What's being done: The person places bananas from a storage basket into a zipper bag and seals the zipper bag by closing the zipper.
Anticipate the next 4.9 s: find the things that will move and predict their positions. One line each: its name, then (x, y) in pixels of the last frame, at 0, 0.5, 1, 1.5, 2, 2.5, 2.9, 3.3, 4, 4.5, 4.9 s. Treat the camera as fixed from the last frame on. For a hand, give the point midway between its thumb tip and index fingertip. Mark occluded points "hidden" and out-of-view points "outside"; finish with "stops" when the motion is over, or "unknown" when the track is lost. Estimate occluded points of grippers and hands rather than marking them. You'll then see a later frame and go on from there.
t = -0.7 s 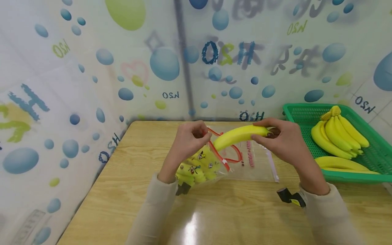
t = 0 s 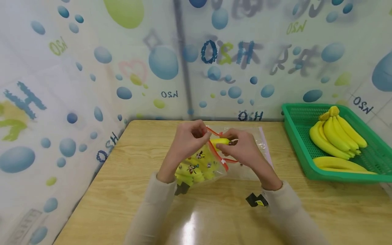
Mickey print bag with red zipper: (200, 162) (199, 163) (199, 163) (199, 163) (197, 161) (193, 157) (197, 150) (218, 149) (229, 152) stops
left hand: (205, 136) (205, 136) (206, 136) (205, 136) (202, 132) (191, 125) (182, 119) (197, 128) (214, 129) (246, 111) (254, 125)
right hand: (215, 142) (211, 145) (210, 145) (211, 152) (220, 155) (212, 157) (217, 136) (233, 111) (255, 123) (255, 126) (256, 126)

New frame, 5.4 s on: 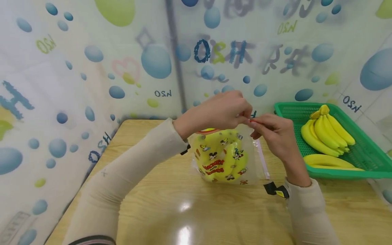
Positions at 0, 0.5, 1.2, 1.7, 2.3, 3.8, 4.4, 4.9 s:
left hand: (244, 122) (243, 123) (238, 123) (235, 123) (236, 124) (231, 124) (229, 124) (226, 125)

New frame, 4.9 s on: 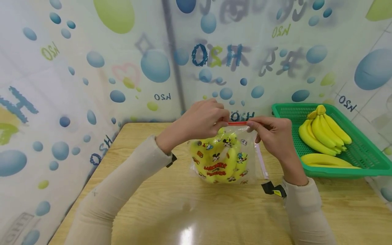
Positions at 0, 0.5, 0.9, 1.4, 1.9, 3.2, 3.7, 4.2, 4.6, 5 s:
left hand: (222, 125) (220, 125) (219, 125) (216, 125) (214, 125) (208, 125) (204, 126) (200, 126) (198, 126) (196, 126)
right hand: (245, 123) (246, 123) (247, 123) (247, 123) (248, 122) (249, 122) (251, 121) (251, 121) stops

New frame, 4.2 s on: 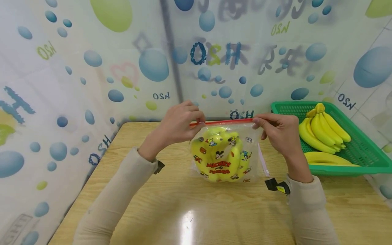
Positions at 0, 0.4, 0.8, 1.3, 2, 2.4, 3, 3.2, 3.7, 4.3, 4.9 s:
Mickey print bag with red zipper: (223, 151) (223, 151) (224, 151) (225, 151) (225, 151) (226, 151) (224, 150) (224, 150) (226, 152) (221, 138) (204, 132)
left hand: (199, 125) (197, 125) (195, 126) (190, 127) (183, 128) (182, 129) (200, 142) (204, 146) (210, 150) (201, 136) (189, 133)
right hand: (251, 120) (252, 119) (253, 119) (255, 118) (256, 118) (256, 118) (255, 120) (255, 121) (256, 120) (255, 110) (217, 132)

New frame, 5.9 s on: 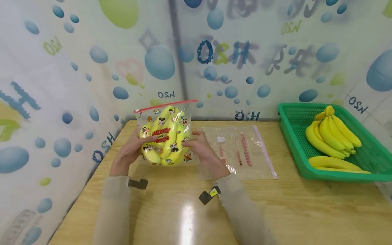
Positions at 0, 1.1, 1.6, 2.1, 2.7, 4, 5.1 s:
Mickey print bag with red zipper: (165, 134) (157, 139) stops
left hand: (154, 129) (130, 135) (130, 137) (124, 131) (171, 124) (265, 153) (254, 147)
right hand: (185, 137) (171, 148) (168, 150) (175, 142) (217, 121) (277, 142) (275, 142)

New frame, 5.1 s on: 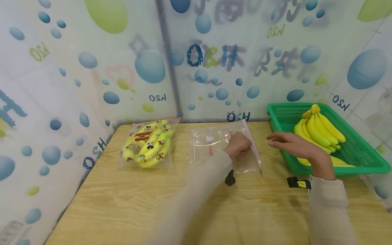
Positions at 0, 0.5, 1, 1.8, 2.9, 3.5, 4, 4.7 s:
clear bag with pink zipper: (223, 148) (219, 145) (213, 148) (215, 146) (214, 149) (213, 152) (216, 146) (216, 151)
left hand: (245, 147) (242, 139) (227, 141) (215, 133) (208, 142) (190, 147) (195, 139) (196, 142)
right hand: (265, 141) (251, 134) (229, 139) (226, 140) (221, 142) (231, 142) (226, 142) (230, 143)

